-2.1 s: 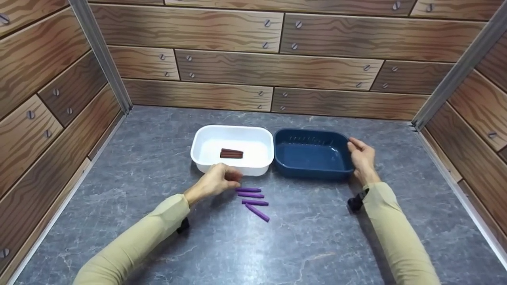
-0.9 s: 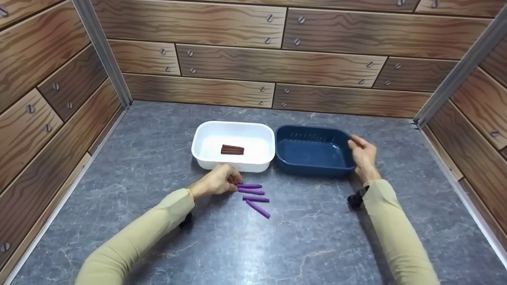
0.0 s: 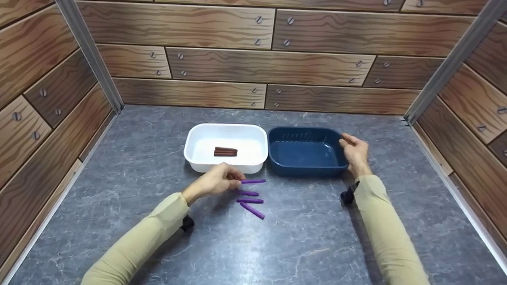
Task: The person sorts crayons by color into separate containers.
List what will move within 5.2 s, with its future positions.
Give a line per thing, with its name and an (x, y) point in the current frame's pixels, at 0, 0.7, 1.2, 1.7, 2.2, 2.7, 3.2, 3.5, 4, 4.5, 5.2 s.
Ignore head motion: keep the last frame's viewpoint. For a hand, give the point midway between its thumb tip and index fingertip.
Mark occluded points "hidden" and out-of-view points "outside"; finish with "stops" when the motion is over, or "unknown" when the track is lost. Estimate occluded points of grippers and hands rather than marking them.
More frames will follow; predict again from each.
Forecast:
purple crayon: (253, 181) (283, 165) (303, 147) (314, 145) (310, 149) (306, 158) stops
left hand: (250, 186) (279, 170) (300, 153) (310, 150) (307, 154) (303, 158) (302, 160) (302, 160) (302, 161) (301, 159) (306, 152)

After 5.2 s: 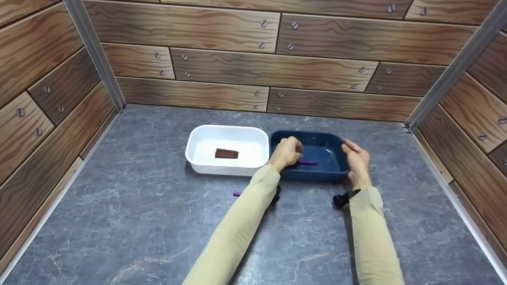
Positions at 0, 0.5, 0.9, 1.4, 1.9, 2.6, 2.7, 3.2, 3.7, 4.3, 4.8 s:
purple crayon: (237, 194) (237, 194) (237, 194) (237, 194) (237, 194) (245, 196) (246, 194) (260, 184) (286, 159) (306, 139) (305, 141)
left hand: (307, 156) (307, 150) (292, 156) (271, 179) (257, 193) (246, 196) (246, 195) (259, 189) (284, 166) (304, 147) (305, 148)

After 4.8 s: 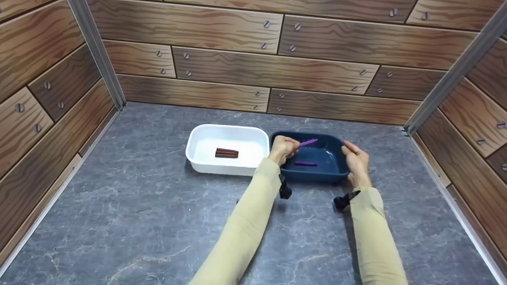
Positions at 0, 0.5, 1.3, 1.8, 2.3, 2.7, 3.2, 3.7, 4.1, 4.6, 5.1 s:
purple crayon: (307, 142) (304, 153) (304, 158) stops
left hand: (305, 150) (303, 157) (302, 160) (301, 160) (302, 160) (306, 153) (308, 149) (287, 161) (273, 182) (261, 190) (254, 198)

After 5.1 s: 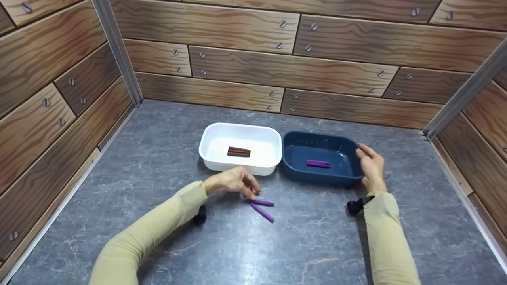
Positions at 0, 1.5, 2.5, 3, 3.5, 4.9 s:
purple crayon: (261, 203) (305, 159) (325, 145) (320, 150) (315, 157) (316, 159)
left hand: (265, 198) (298, 163) (320, 147) (316, 151) (309, 154) (322, 152)

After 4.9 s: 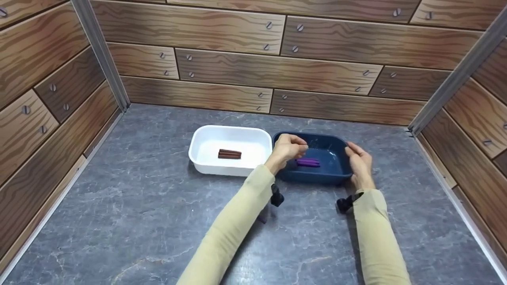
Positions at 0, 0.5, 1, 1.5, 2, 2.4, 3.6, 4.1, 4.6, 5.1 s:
purple crayon: (262, 220) (262, 220) (262, 220) (262, 220) (262, 220) (262, 220) (255, 217) (270, 198) (287, 179) (298, 161)
left hand: (312, 151) (297, 159) (285, 170) (272, 174) (264, 186) (258, 199) (257, 210) (268, 197) (283, 179) (293, 164)

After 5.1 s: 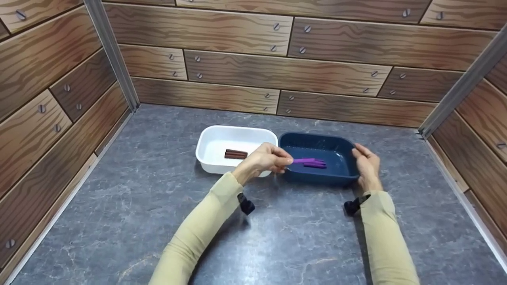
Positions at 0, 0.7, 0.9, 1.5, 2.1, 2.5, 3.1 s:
purple crayon: (303, 160) (314, 148) (317, 144) (314, 147) (312, 155) (312, 156) hidden
left hand: (299, 165) (312, 152) (315, 149) (312, 151) (310, 157) (309, 157) unknown

